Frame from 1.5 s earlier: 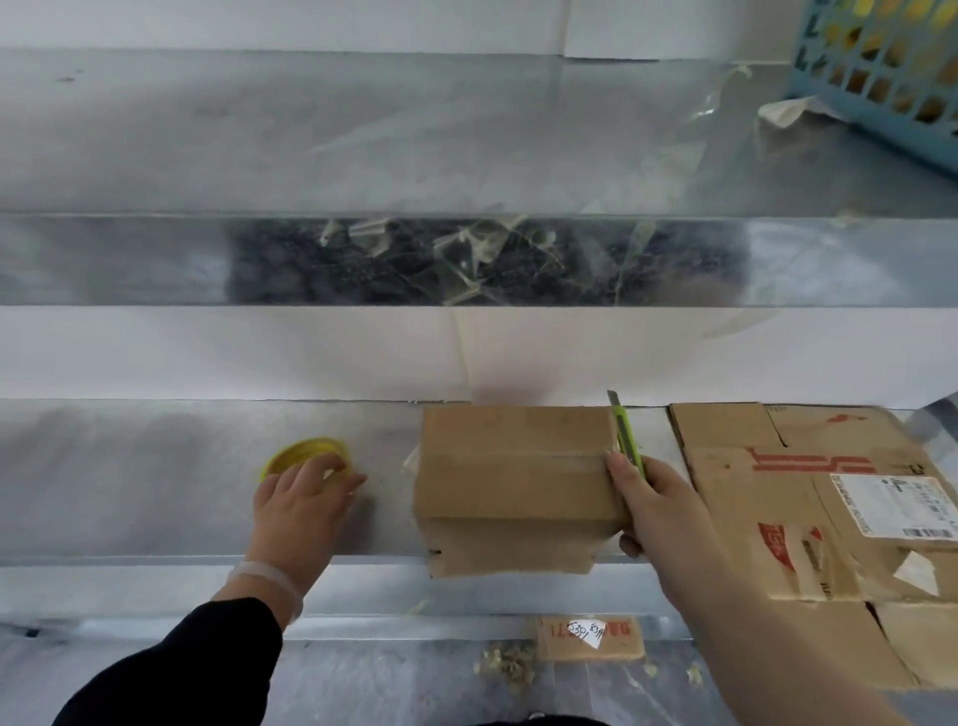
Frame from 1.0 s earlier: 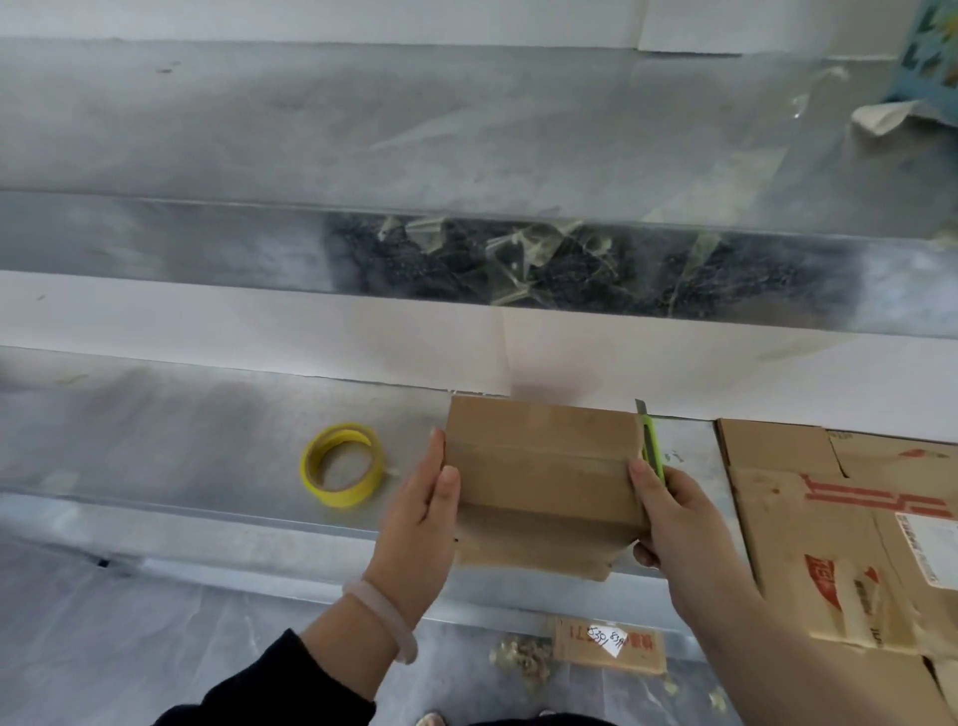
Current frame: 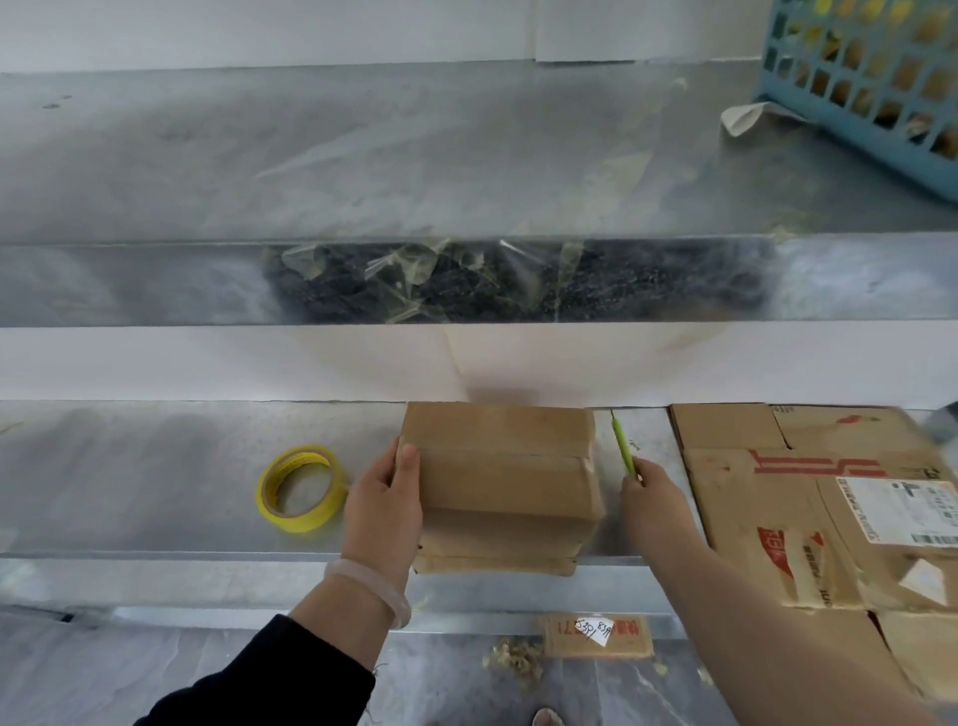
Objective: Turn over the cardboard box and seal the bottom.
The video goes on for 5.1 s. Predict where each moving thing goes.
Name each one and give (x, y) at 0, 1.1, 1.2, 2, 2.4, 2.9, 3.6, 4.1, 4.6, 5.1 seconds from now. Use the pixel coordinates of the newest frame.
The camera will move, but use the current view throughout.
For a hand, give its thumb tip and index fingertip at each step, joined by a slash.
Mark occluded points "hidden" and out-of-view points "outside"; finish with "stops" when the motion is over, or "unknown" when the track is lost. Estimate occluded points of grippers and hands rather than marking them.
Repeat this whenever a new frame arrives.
small brown cardboard box: (501, 484) (497, 485) (498, 484) (497, 483) (493, 484) (495, 484) (465, 457) (464, 459) (460, 468) (455, 465)
green utility knife: (624, 449) hidden hidden (618, 469) stops
left hand: (406, 440)/(435, 450) (440, 434)/(394, 398) (432, 432)/(394, 403) (457, 486)/(437, 446) (460, 489)/(459, 447) (446, 463)/(403, 411) (409, 482)/(359, 416) (395, 541)/(397, 506) (311, 543)/(316, 504) (289, 528)/(297, 524)
right hand: (634, 478)/(623, 454) (542, 436)/(597, 387) (551, 437)/(592, 396) (517, 492)/(531, 446) (519, 495)/(514, 449) (532, 464)/(585, 405) (495, 487)/(550, 377) (449, 524)/(429, 448) (441, 519)/(452, 427) (421, 493)/(454, 406)

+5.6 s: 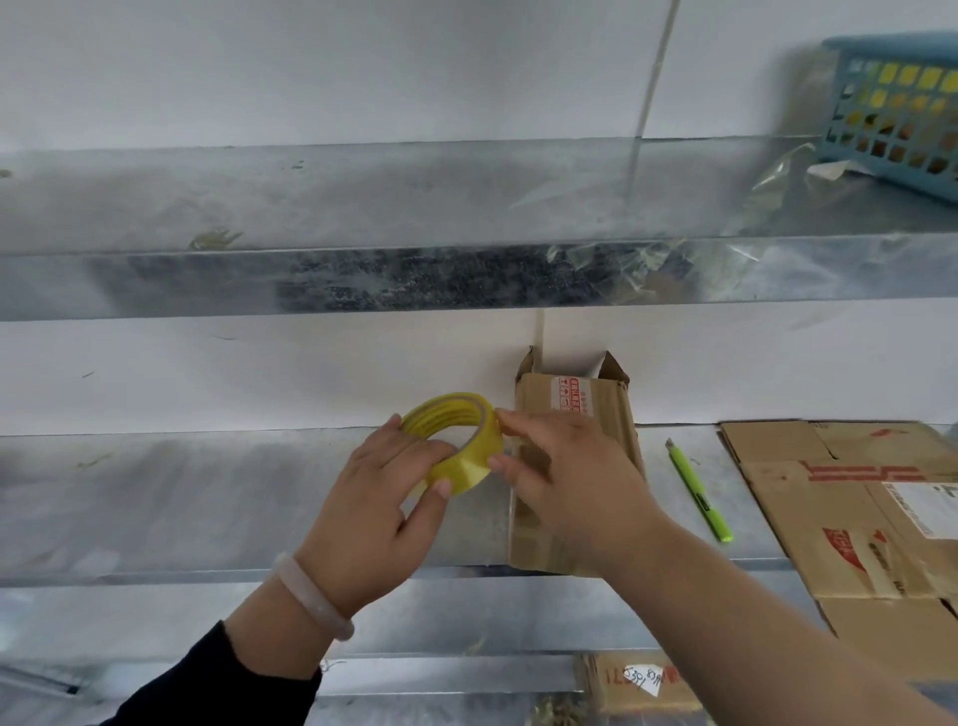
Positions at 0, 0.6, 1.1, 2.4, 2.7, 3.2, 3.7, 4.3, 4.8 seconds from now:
yellow tape roll: (451, 442) (460, 455) (470, 463) (488, 479) stops
left hand: (443, 473)/(455, 454) (497, 458)/(487, 441) (479, 466)/(475, 466) (526, 480)/(493, 478) (527, 481)/(498, 482) (530, 478)/(502, 481) (527, 476)/(502, 479) (529, 472)/(502, 474) (525, 469)/(498, 472)
right hand: (488, 457)/(485, 409) (542, 432)/(538, 444) (612, 432)/(602, 442) (664, 492)/(661, 496) (642, 498)/(648, 510) (682, 479)/(672, 454) (606, 490)/(594, 460) (592, 508)/(588, 453) (580, 488)/(587, 447)

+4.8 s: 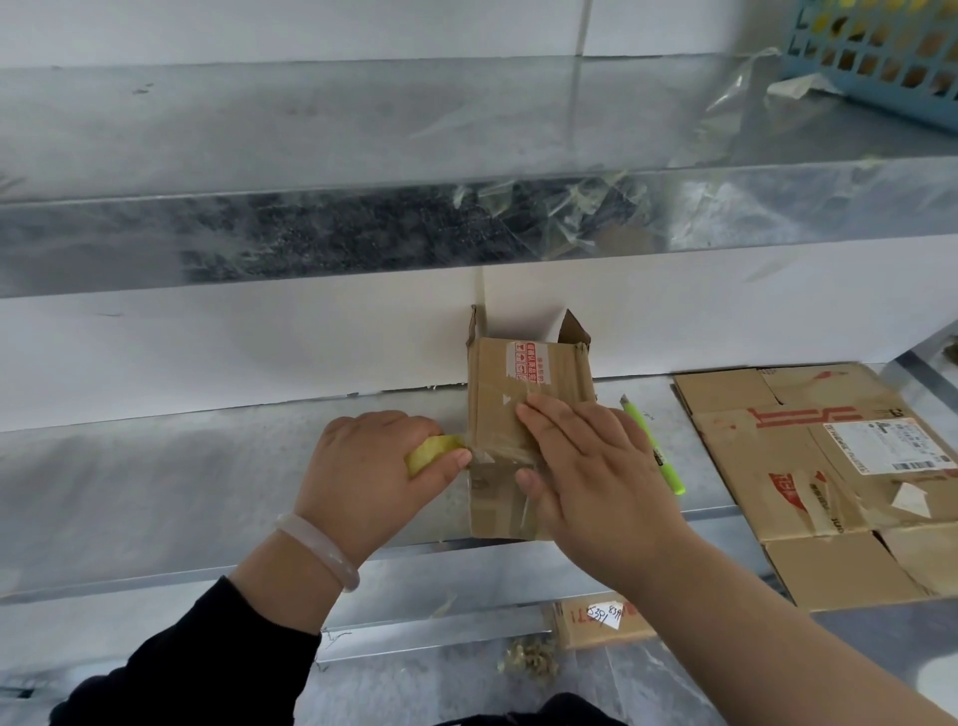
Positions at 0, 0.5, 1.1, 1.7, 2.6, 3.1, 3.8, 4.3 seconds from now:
small brown cardboard box: (524, 428) (526, 427) (531, 422) (530, 420) (530, 419) (535, 414) (547, 428) (547, 428)
yellow tape roll: (433, 454) (438, 455) (439, 451) (419, 453) (441, 471) (442, 470) (456, 483) (445, 477)
green utility knife: (656, 449) (656, 449) (656, 449) (656, 449) (656, 449) (656, 449) (645, 433) (678, 420)
left hand: (466, 447)/(442, 449) (472, 450)/(447, 451) (469, 449)/(465, 414) (455, 465)/(455, 415) (464, 453)/(469, 454) (464, 453)/(464, 459) (458, 464)/(469, 463) (464, 466)/(470, 454)
right hand: (528, 462)/(536, 416) (522, 454)/(507, 419) (494, 452)/(484, 417) (494, 450)/(486, 418) (487, 454)/(487, 419) (479, 443)/(483, 428) (652, 451)/(667, 422) (691, 463)/(682, 416)

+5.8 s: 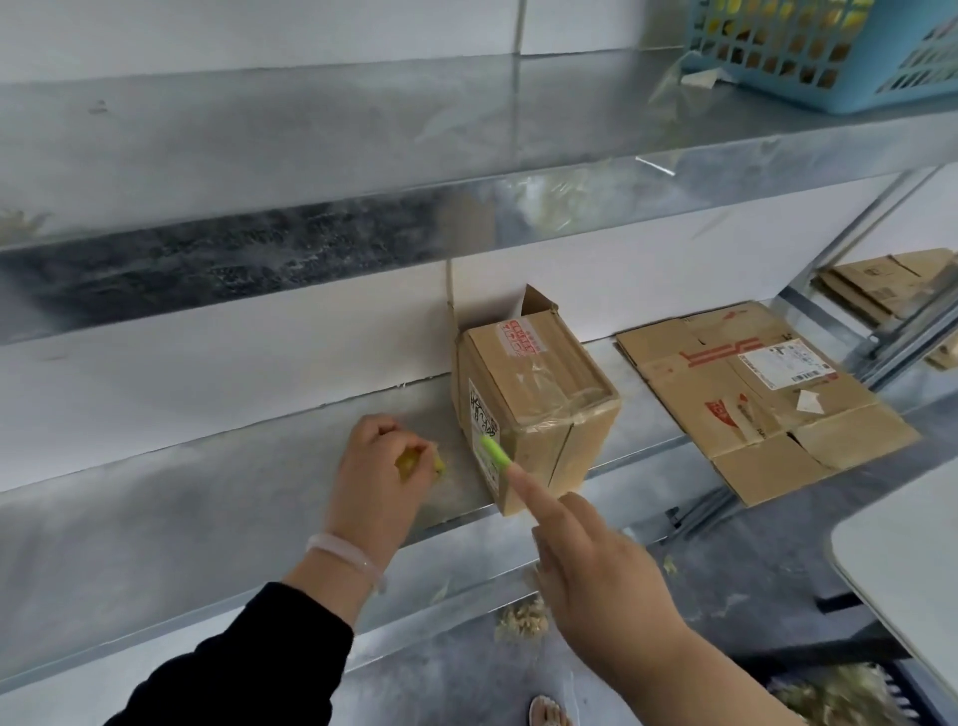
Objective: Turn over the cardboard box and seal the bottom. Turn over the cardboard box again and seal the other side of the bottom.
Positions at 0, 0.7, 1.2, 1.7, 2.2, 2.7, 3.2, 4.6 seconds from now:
small brown cardboard box: (534, 407) (534, 407) (554, 383) (551, 383) (548, 386) (550, 386) (558, 382) (576, 420)
yellow tape roll: (418, 463) (354, 473) (361, 492) stops
green utility knife: (500, 457) (609, 406) hidden hidden hidden (669, 435) (669, 435) hidden
left hand: (427, 453)/(423, 452) (402, 474)/(398, 484) (557, 392)/(500, 347) (527, 404)/(517, 359) (537, 403)/(531, 350) (555, 409)/(531, 378) (559, 400)/(535, 380) (526, 364)/(474, 350)
right hand: (537, 540)/(511, 462) (626, 423)/(609, 402) (596, 384)/(592, 337) (592, 386)/(586, 349) (585, 381)/(575, 344) (591, 398)/(570, 356) (581, 397)/(586, 358) (594, 408)/(587, 332)

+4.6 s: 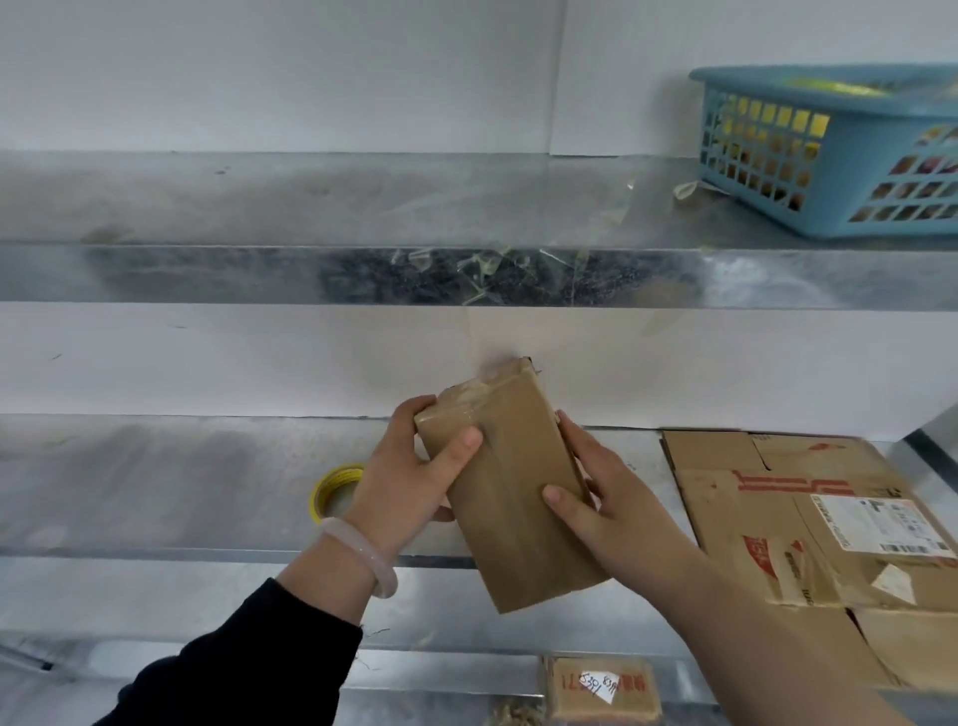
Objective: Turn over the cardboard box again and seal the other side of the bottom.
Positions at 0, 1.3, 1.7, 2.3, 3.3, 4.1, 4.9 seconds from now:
small brown cardboard box: (513, 486) (485, 451) (497, 449) (496, 456) stops
yellow tape roll: (341, 498) (341, 498) (341, 498) (348, 502) (399, 421) (402, 445) (393, 462)
left hand: (471, 417)/(445, 395) (469, 486)/(442, 424) (467, 494)/(458, 433) (342, 538)/(351, 515) (421, 452)/(421, 429) (436, 465)/(400, 446) (394, 452)/(389, 452)
right hand: (537, 481)/(554, 406) (500, 485)/(531, 403) (495, 493)/(513, 429) (497, 497)/(520, 432) (488, 426)/(481, 434) (596, 452)/(584, 462) (602, 481)/(589, 487)

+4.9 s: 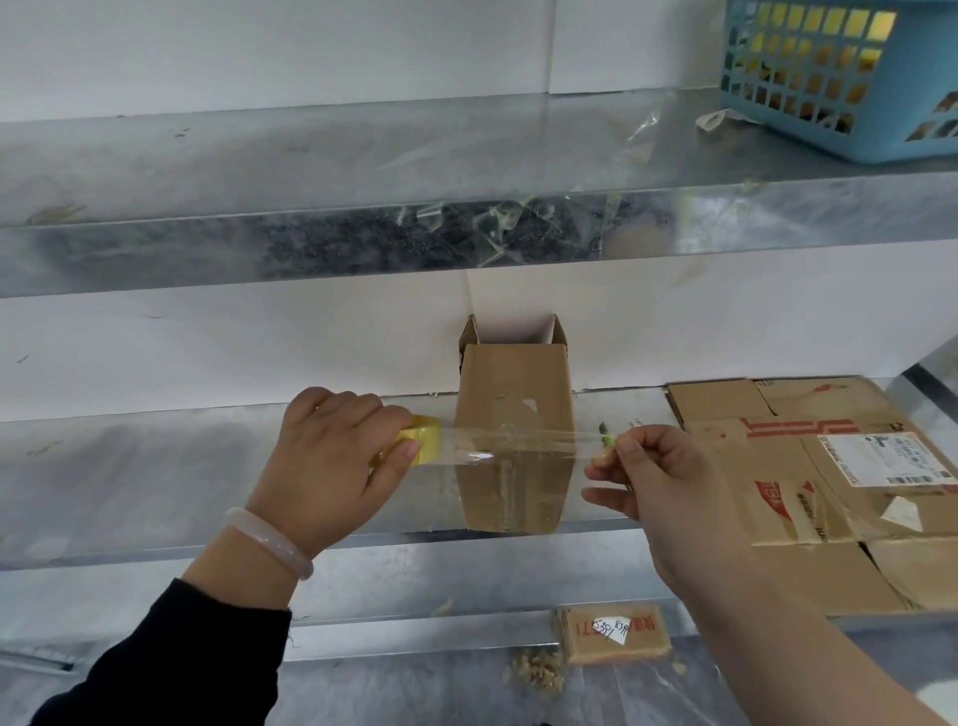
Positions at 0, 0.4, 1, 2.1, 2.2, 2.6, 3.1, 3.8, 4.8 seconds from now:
yellow tape roll: (407, 442) (420, 442) (431, 450) (432, 450) (431, 452) (428, 449) (414, 449) (405, 453) (403, 458)
left hand: (407, 432)/(399, 431) (426, 445)/(413, 441) (441, 452)/(421, 455) (446, 446)/(429, 451) (446, 446)/(429, 453) (448, 447)/(434, 453) (447, 456)/(443, 423) (440, 467)/(434, 419) (433, 453)/(436, 461)
right hand: (622, 442)/(610, 449) (603, 453)/(590, 459) (583, 461)/(571, 460) (578, 450)/(550, 413) (545, 434)/(530, 401) (478, 444)/(474, 418) (467, 440)/(468, 419) (465, 440)/(468, 418) (637, 451)/(649, 428)

